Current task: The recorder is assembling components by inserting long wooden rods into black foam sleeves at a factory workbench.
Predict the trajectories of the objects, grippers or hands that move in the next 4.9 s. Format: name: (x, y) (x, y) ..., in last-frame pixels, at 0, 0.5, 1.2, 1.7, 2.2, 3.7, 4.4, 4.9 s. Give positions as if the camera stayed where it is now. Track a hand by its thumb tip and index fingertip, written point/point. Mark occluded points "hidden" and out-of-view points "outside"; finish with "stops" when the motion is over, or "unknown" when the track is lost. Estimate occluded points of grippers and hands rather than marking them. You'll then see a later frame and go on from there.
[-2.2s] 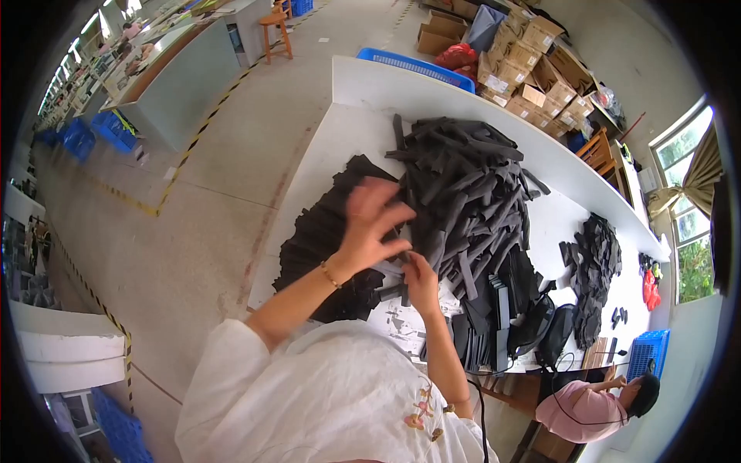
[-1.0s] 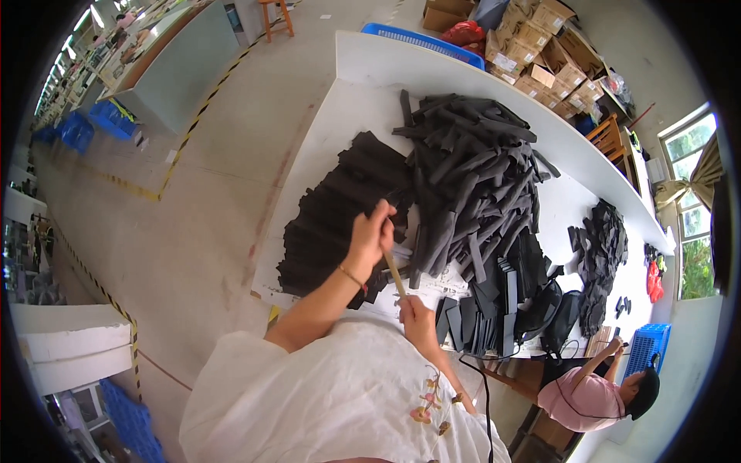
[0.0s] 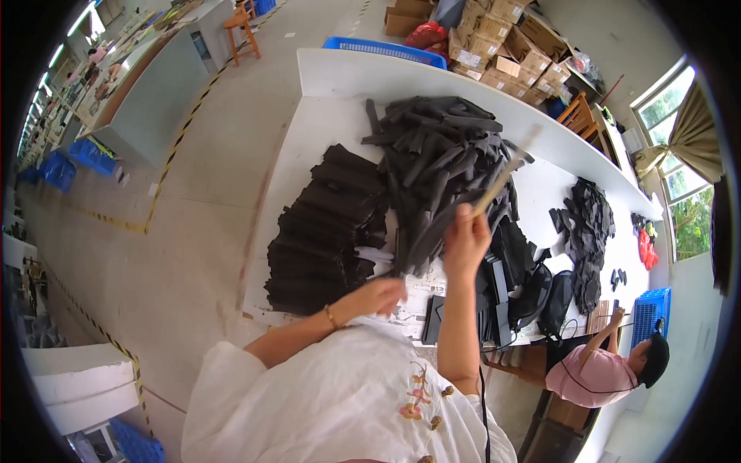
wooden rod: (502, 177) (424, 189) (470, 182) (418, 212) (403, 208) (395, 301) (423, 203) (529, 169)
black sleeve: (431, 240) (392, 244) (422, 234) hidden hidden hidden hidden hidden
black sleeve: hidden hidden hidden hidden (356, 187) (356, 243) (374, 243) (437, 238)
left hand: (404, 292)/(401, 305) (387, 212)/(393, 217) (408, 269)/(411, 275) (362, 181)/(363, 176) (363, 177)/(366, 175) (334, 182)/(343, 185) (350, 203)/(354, 206) (411, 282)/(411, 301)
right hand: (462, 204)/(456, 216) (409, 238)/(408, 245) (444, 218)/(441, 229) (442, 239)/(442, 239) (428, 231)/(430, 229) (414, 332)/(424, 336) (393, 247)/(396, 246) (474, 190)/(467, 196)

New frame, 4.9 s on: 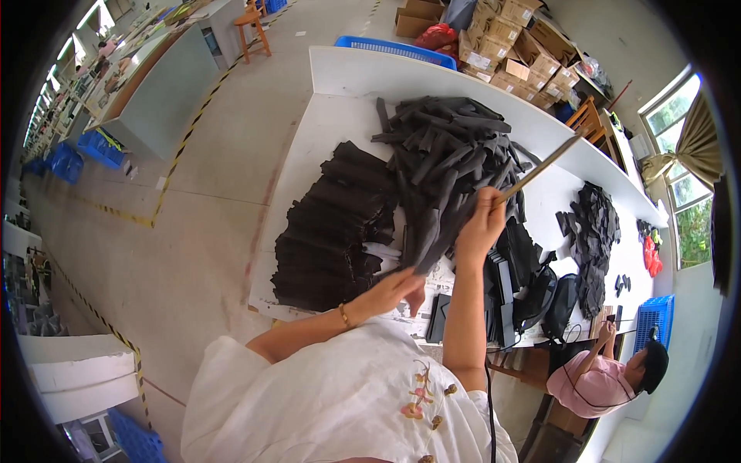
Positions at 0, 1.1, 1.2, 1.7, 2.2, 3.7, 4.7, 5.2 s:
wooden rod: (537, 169) (423, 188) (449, 183) (426, 210) (412, 220) (409, 207) (456, 134) (440, 186)
black sleeve: (446, 235) (403, 246) (425, 244) hidden hidden hidden hidden hidden
black sleeve: hidden hidden hidden (372, 197) (393, 219) (379, 242) (424, 207) (398, 235)
left hand: (419, 278)/(418, 297) (353, 178)/(367, 193) (357, 180)/(359, 187) (376, 191)/(375, 187) (400, 217)/(401, 212) (351, 201)/(358, 205) (386, 238)/(387, 243) (390, 204)/(392, 207)
right hand: (483, 188)/(476, 194) (413, 234)/(415, 235) (439, 231)/(442, 231) (453, 237)/(452, 232) (421, 227)/(422, 214) (391, 247)/(394, 245) (445, 179)/(447, 193) (407, 225)/(410, 230)

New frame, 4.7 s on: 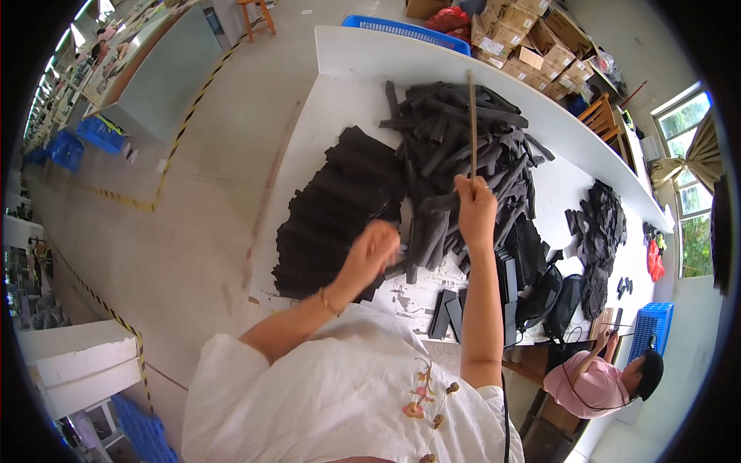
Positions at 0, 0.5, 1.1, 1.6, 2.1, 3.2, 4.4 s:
wooden rod: (474, 130) (453, 184) (451, 201) (416, 203) (407, 214) (393, 254) (404, 220)
black sleeve: (435, 206) (407, 235) hidden hidden hidden hidden hidden
black sleeve: hidden hidden hidden (370, 171) (387, 199) (365, 214) (381, 234)
left hand: (394, 238)/(395, 243) (399, 202)/(401, 205) (382, 160)/(384, 154) (375, 169)/(374, 161) (396, 204)/(393, 201) (358, 193)/(349, 179) (356, 190)/(366, 192)
right hand: (459, 178)/(460, 193) (416, 224)/(420, 229) (471, 235)/(473, 231) (441, 230)/(444, 225) (418, 230)/(423, 211) (392, 258)/(394, 246) (395, 250)/(399, 248)

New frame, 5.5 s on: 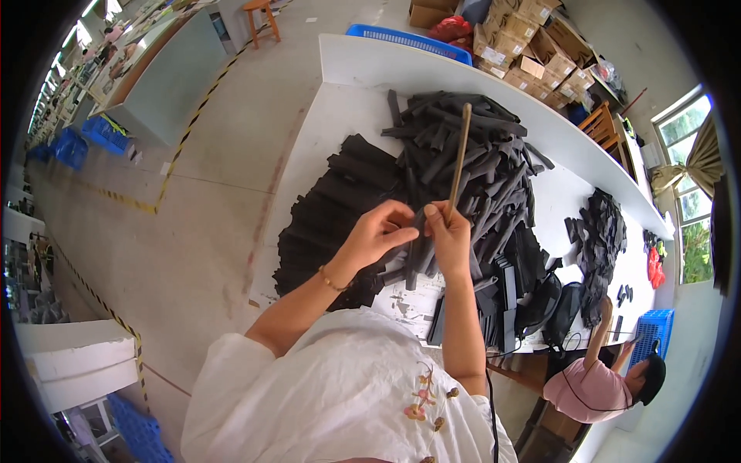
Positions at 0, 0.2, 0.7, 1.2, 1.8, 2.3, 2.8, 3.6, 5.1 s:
wooden rod: (459, 162) (453, 183) (499, 189) (433, 217) (413, 207) (395, 233) (380, 259) (387, 300) (430, 201)
black sleeve: (417, 237) (403, 238) (434, 237) hidden hidden hidden hidden hidden hidden
black sleeve: hidden hidden hidden hidden (380, 188) (371, 207) (364, 222) (352, 246) (406, 241)
left hand: (408, 231)/(406, 228) (403, 216)/(402, 215) (415, 270)/(416, 282) (387, 174)/(390, 170) (389, 178)/(390, 175) (374, 194)/(378, 191) (365, 195)/(366, 197) (322, 180)/(333, 189) (406, 212)/(411, 219)
right hand: (431, 205)/(428, 209) (413, 227)/(415, 227) (460, 211)/(458, 215) (452, 246)/(453, 242) (433, 227)/(434, 220) (393, 240)/(397, 229) (388, 282)/(390, 284) (410, 335)/(412, 334) (417, 241)/(416, 249)

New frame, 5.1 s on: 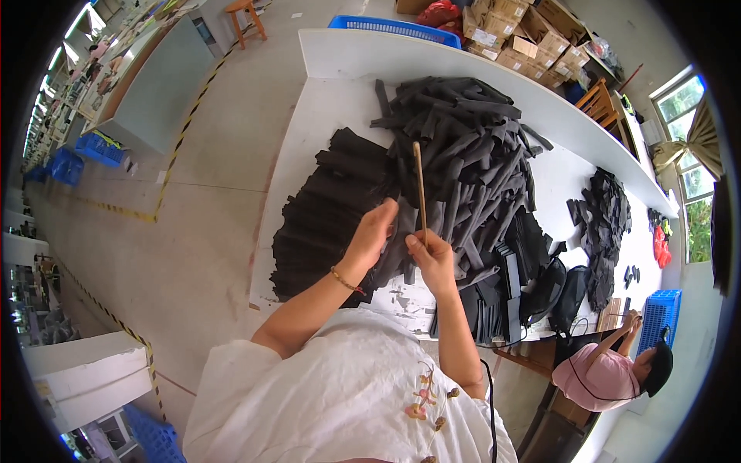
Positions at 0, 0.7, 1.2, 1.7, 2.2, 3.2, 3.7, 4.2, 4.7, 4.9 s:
wooden rod: (421, 193) (415, 210) (409, 197) (363, 197) (380, 265) (392, 243) (468, 174) (473, 168) (497, 174) (514, 179)
black sleeve: hidden (360, 175) (373, 186) (369, 213) (366, 232) (379, 248) (419, 239) (431, 228) (444, 226) (426, 223)
left hand: (397, 207)/(403, 214) (369, 169)/(369, 165) (383, 173)/(383, 172) (369, 215)/(379, 212) (358, 199)/(361, 202) (339, 191)/(351, 197) (409, 257)/(406, 274) (406, 217)/(409, 206) (441, 266)/(442, 258) (413, 240)/(417, 236)
right hand: (410, 236)/(409, 244) (441, 235)/(443, 231) (429, 213)/(431, 206) (389, 250)/(387, 235) (386, 283)/(391, 284) (394, 283)/(402, 276) (443, 215)/(443, 232) (452, 211)/(448, 225) (471, 202)/(463, 216) (499, 204)/(503, 213)

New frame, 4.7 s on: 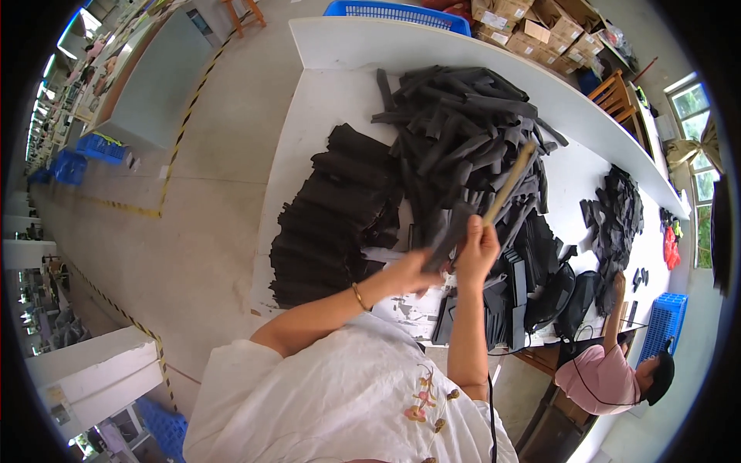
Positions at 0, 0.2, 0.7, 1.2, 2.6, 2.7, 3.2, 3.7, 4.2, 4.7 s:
wooden rod: (507, 186) (526, 188) (444, 208) (415, 221) (350, 210) (351, 212) (375, 286) (369, 282) (421, 250) (517, 202)
black sleeve: (447, 240) (427, 236) hidden hidden hidden hidden hidden hidden hidden hidden
black sleeve: hidden hidden (360, 186) (348, 195) (358, 237) (357, 240) (352, 256) (346, 239) (377, 261) (433, 255)
left hand: (442, 283)/(444, 274) (413, 256)/(417, 251) (364, 174)/(363, 172) (357, 182)/(356, 178) (364, 239)/(374, 233) (360, 239)/(370, 233) (347, 219)/(357, 217) (336, 216)/(352, 232) (339, 204)/(348, 216) (412, 295)/(408, 311)
right hand: (477, 218)/(467, 232) (508, 216)/(511, 224) (459, 245)/(463, 239) (452, 256)/(453, 249) (379, 272)/(383, 262) (378, 279)/(384, 269) (382, 315)/(385, 319) (382, 315)/(382, 319) (378, 280)/(387, 279) (477, 213)/(471, 222)

